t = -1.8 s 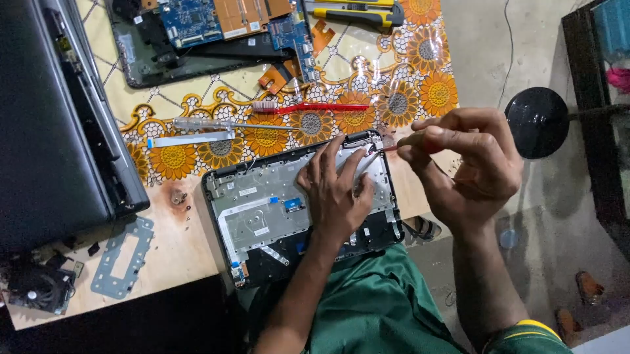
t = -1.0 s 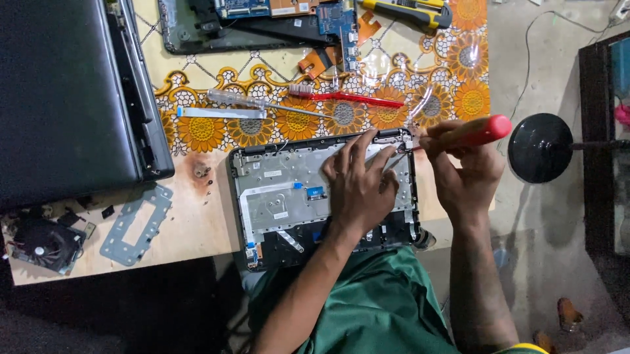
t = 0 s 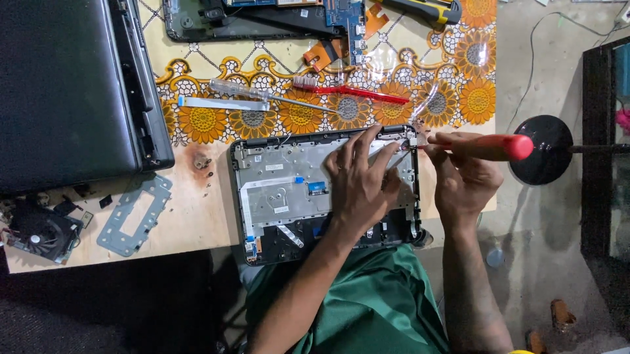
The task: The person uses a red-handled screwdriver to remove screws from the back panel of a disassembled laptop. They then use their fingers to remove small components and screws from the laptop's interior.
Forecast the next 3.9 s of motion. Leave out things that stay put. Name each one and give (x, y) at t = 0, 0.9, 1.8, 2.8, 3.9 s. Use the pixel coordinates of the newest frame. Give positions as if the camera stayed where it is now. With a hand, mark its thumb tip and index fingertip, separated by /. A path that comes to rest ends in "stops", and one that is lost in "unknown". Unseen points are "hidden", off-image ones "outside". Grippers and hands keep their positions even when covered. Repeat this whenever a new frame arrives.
red-handled screwdriver: (476, 147) (485, 143) (501, 149) (482, 153) (485, 143)
left hand: (392, 172)/(395, 148) (392, 173)/(395, 149) (398, 172)/(398, 144) (203, 188)/(199, 175) (196, 204)/(193, 193)
right hand: (426, 141)/(436, 136) (426, 137)/(437, 132) (428, 152)/(450, 137) (472, 151)/(496, 135) (486, 141)/(486, 138)

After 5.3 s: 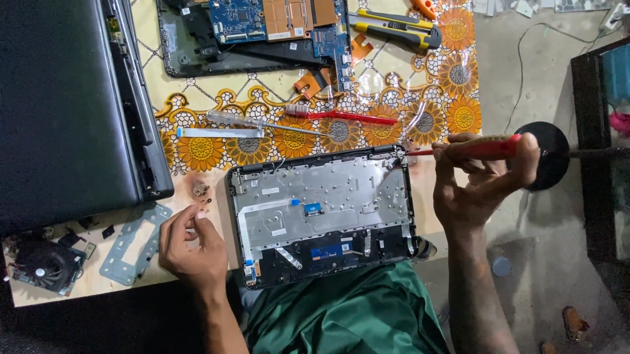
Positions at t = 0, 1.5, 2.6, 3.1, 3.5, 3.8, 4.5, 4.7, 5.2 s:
red-handled screwdriver: (474, 149) (448, 146) (457, 152) (448, 144) (457, 146) (457, 142) (478, 151) (491, 157) (505, 167)
left hand: (195, 218)/(196, 204) (416, 160)/(422, 147) (421, 159)/(412, 145) (409, 153)/(422, 137) (413, 158)/(418, 139) (407, 149)/(418, 138) (395, 150)/(415, 142) (403, 158)/(417, 149) (413, 153)/(420, 148)
right hand: (446, 144)/(518, 140) (439, 144)/(471, 150) (410, 149)/(420, 143) (415, 152)/(422, 138) (409, 150)/(418, 139) (415, 149)/(428, 136) (430, 153)/(439, 142) (435, 153)/(447, 141) (447, 159)/(462, 148)

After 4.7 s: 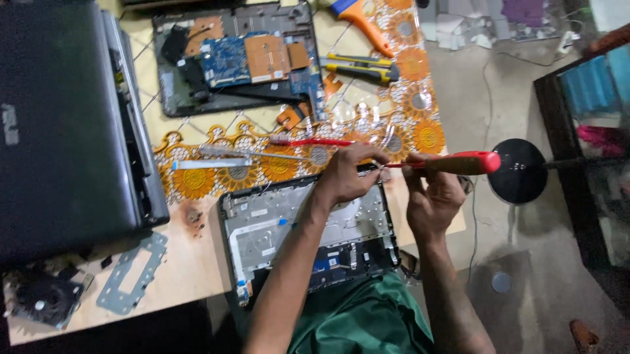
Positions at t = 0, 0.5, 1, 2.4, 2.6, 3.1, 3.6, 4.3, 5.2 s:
red-handled screwdriver: (448, 164) (460, 172) (482, 184) (448, 175) (446, 164) (436, 159) (431, 154) (437, 154) (373, 154)
left hand: (378, 173)/(389, 164) (386, 167)/(392, 163) (365, 157)/(376, 147) (199, 248)/(202, 241) (203, 248)/(204, 242) (203, 246)/(204, 242) (203, 248)/(204, 242) (195, 255)/(195, 248) (339, 262)/(341, 254)
right hand: (403, 165)/(411, 154) (412, 169)/(423, 159) (425, 176)/(441, 166) (401, 176)/(408, 169) (400, 168)/(408, 160) (395, 164)/(401, 154) (395, 160)/(400, 151) (414, 163)/(408, 159) (375, 166)/(380, 166)

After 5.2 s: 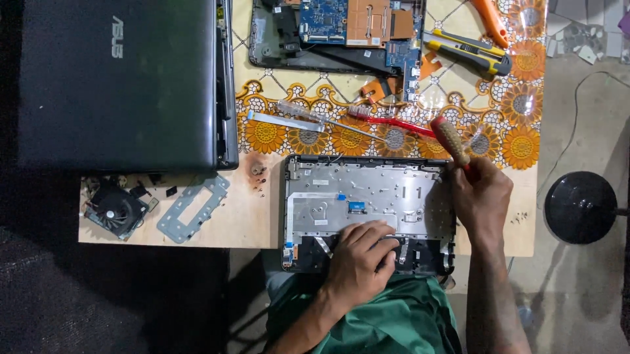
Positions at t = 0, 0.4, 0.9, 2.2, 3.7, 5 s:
red-handled screwdriver: (455, 149) (455, 149) (458, 152) (533, 175) (565, 169) (498, 174)
right hand: (454, 163)/(458, 164) (452, 168)/(457, 176) (452, 162)/(459, 163) (522, 185)/(531, 209) (532, 177)/(537, 161) (468, 179)/(476, 160)

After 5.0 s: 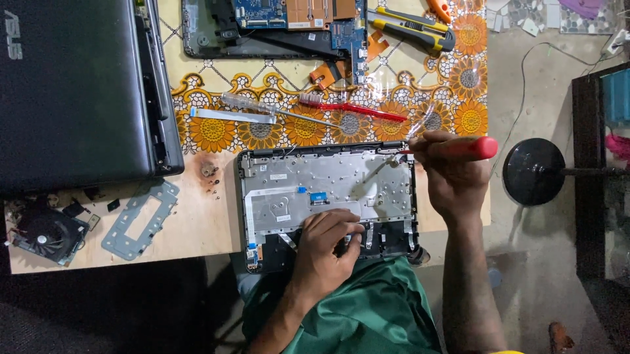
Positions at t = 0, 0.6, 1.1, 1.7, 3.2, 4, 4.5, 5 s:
red-handled screwdriver: (449, 149) (448, 150) (450, 147) (464, 145) (452, 135) (445, 143) (427, 140) (432, 137)
left hand: (360, 237)/(361, 232) (427, 163)/(512, 142) (494, 169)/(489, 145) (481, 166)/(479, 140) (413, 151)/(426, 144) (406, 151)/(424, 139) (420, 154)/(421, 142) (414, 151)/(419, 142)
right hand: (422, 158)/(428, 138) (442, 158)/(426, 152) (425, 157)/(425, 146) (449, 145)/(478, 138) (465, 142)/(488, 108) (412, 146)/(422, 142) (411, 143)/(418, 141) (419, 144)/(423, 143)

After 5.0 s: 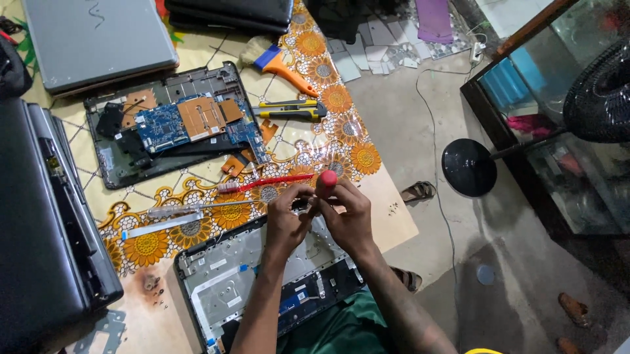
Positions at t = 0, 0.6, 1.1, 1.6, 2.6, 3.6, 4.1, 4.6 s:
red-handled screwdriver: (323, 187) (338, 181) (343, 182) (341, 183) (337, 187) (337, 190) (353, 198) (415, 192)
left hand: (316, 201)/(318, 193) (294, 205)/(304, 184) (301, 206)/(311, 189) (303, 207)/(312, 192) (314, 208)/(320, 200) (311, 210)/(319, 203) (312, 210)/(319, 196) (313, 205)/(316, 189)
right hand: (316, 195)/(317, 194) (316, 194)/(316, 190) (318, 195)/(321, 190) (318, 195)/(322, 190) (317, 201)/(321, 191) (317, 202)/(326, 185) (316, 201)/(324, 195) (367, 178)/(381, 174)

